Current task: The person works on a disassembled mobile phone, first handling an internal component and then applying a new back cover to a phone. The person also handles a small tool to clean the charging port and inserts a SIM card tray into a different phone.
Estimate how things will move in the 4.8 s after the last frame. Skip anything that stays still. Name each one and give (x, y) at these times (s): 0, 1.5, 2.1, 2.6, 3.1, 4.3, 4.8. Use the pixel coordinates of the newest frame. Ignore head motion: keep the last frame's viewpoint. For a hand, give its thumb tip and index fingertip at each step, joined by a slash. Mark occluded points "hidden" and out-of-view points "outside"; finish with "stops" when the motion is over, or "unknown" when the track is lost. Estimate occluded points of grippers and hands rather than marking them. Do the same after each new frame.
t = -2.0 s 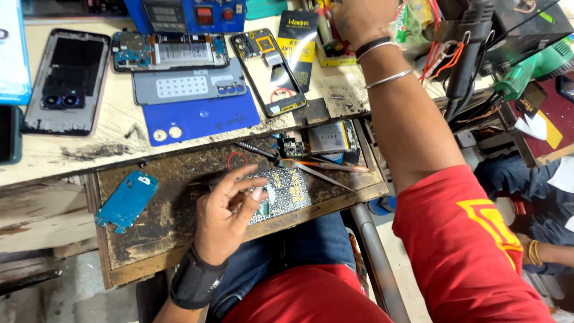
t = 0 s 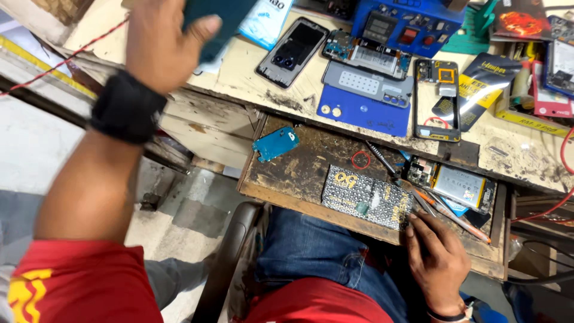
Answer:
light blue smartphone: hidden (421, 174) (405, 171) (398, 165) (388, 155) hidden (388, 152)
dark teal phone case: hidden (423, 173) (406, 172) (385, 179) (389, 196) hidden hidden
right hand: (411, 226)/(413, 215) (422, 169)/(441, 143) (402, 165)/(428, 135) (394, 160)/(427, 141) (394, 206)/(427, 195) unknown

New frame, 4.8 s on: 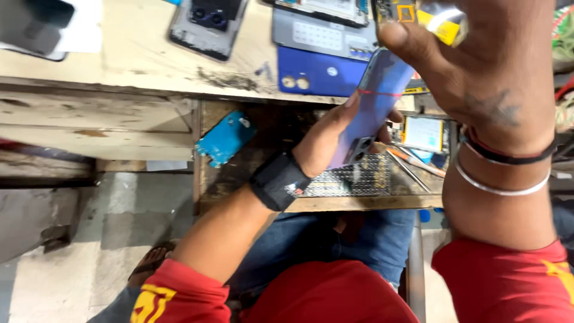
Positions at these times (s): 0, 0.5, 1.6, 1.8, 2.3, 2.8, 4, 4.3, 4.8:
light blue smartphone: (371, 109) (437, 132) (385, 110) (385, 108) (381, 117) (379, 122) (364, 103) stops
red rubber band: (380, 92) (475, 153) (392, 164) (393, 169) (370, 188) (359, 194) hidden hidden hidden
left hand: (350, 95)/(392, 99) (368, 114)/(394, 73) (388, 132)/(390, 85) (387, 128)/(390, 83) (379, 125)/(395, 88) (367, 108)/(401, 97) (329, 74)/(385, 84) (334, 74)/(385, 85) (331, 77)/(388, 90)
right hand: (372, 51)/(385, 3) (479, 148)/(487, 136) (400, 172)/(398, 164) (409, 171)/(398, 164) (357, 196)/(393, 198) (342, 206)/(381, 210) (432, 143)/(431, 118) (390, 160)/(376, 120) (422, 136)/(412, 109)

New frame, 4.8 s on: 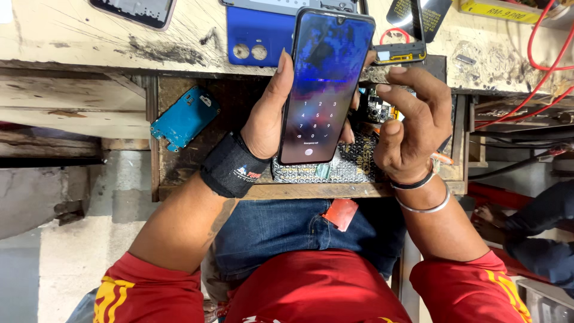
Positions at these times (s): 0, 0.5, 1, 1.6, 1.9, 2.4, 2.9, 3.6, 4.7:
light blue smartphone: (324, 87) (315, 82) (318, 88) (326, 87) (348, 123) (350, 130) (347, 127) stops
left hand: (276, 53)/(355, 65) (269, 61)/(345, 69) (293, 97)/(332, 28) (335, 118)/(333, 29) (359, 140)/(375, 73) (364, 136)/(375, 89) (361, 127)/(376, 89) (363, 126)/(376, 95) (360, 131)/(380, 84)
right hand: (391, 121)/(384, 87) (378, 122)/(379, 95) (339, 172)/(358, 132) (330, 177)/(339, 157) (376, 147)/(410, 101) (390, 137)/(412, 89) (387, 128)/(417, 94) (392, 112)/(412, 89) (403, 102)/(428, 86)

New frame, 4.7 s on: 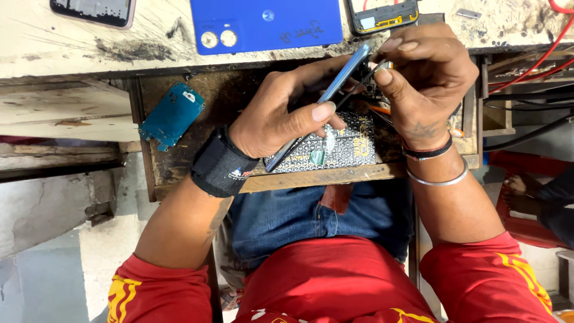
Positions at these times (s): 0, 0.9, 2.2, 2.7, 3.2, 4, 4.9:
light blue smartphone: (321, 106) (316, 116) (357, 79) (359, 75) (363, 81) (344, 69) (371, 82)
left hand: (324, 111)/(351, 56) (314, 106)/(359, 104) (315, 80)/(327, 74) (318, 80)/(308, 47) (308, 80)/(305, 62) (319, 117)/(291, 10) (329, 96)/(315, 48)
right hand: (379, 73)/(406, 52) (365, 98)/(367, 70) (380, 85)/(413, 67) (378, 93)/(419, 76) (387, 92)/(420, 59) (383, 85)/(397, 87) (418, 78)/(431, 63)

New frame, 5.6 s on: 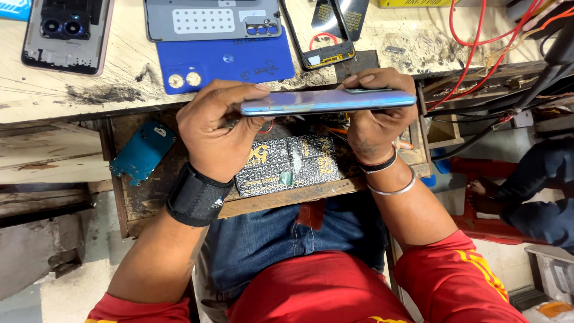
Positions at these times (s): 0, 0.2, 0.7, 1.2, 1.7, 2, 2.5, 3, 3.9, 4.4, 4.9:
light blue smartphone: (328, 101) (331, 89) (310, 100) (262, 136) (242, 142) (233, 140) (263, 144) (278, 128) (292, 119) (312, 135) (313, 135)
beige cord with small pin tool: hidden hidden hidden hidden hidden hidden hidden (508, 61) (470, 97) (409, 91) (404, 93)
left hand: (271, 105)/(260, 88) (262, 107)/(253, 81) (289, 155)/(255, 95) (277, 148)/(262, 86) (224, 132)/(230, 99) (232, 133)/(231, 94) (276, 138)/(268, 111) (297, 126)/(290, 104) (308, 129)/(297, 121) (320, 148)/(329, 114) (320, 147)/(330, 114)
right hand: (352, 92)/(370, 83) (349, 97)/(369, 73) (347, 90)/(336, 63) (307, 130)/(309, 109) (342, 90)/(337, 84) (332, 116)/(331, 107) (340, 103)/(336, 105) (497, 89)/(504, 83) (435, 121)/(439, 112) (358, 112)/(368, 106) (354, 112)/(365, 104)

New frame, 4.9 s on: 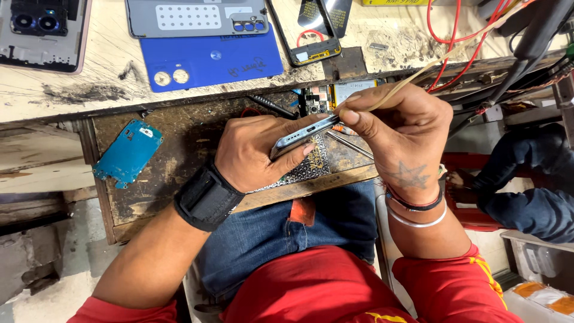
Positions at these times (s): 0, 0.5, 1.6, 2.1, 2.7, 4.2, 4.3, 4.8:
light blue smartphone: (305, 135) (303, 133) (304, 134) (310, 137) (314, 63) (218, 105) (219, 105) (206, 102)
beige cord with small pin tool: (395, 90) (391, 86) (529, 43) hidden hidden hidden hidden hidden
left hand: (312, 147)/(321, 114) (312, 147)/(320, 114) (311, 147)/(316, 112) (314, 154)/(321, 117) (275, 140)/(263, 75) (229, 105)/(243, 75) (233, 106)/(249, 78) (204, 94)/(236, 72)
right hand: (346, 111)/(356, 102) (338, 111)/(348, 110) (546, 65)/(537, 56) (333, 135)/(334, 106) (373, 74)/(370, 78) (285, 138)/(278, 118) (288, 137)/(276, 115) (287, 147)/(282, 122)

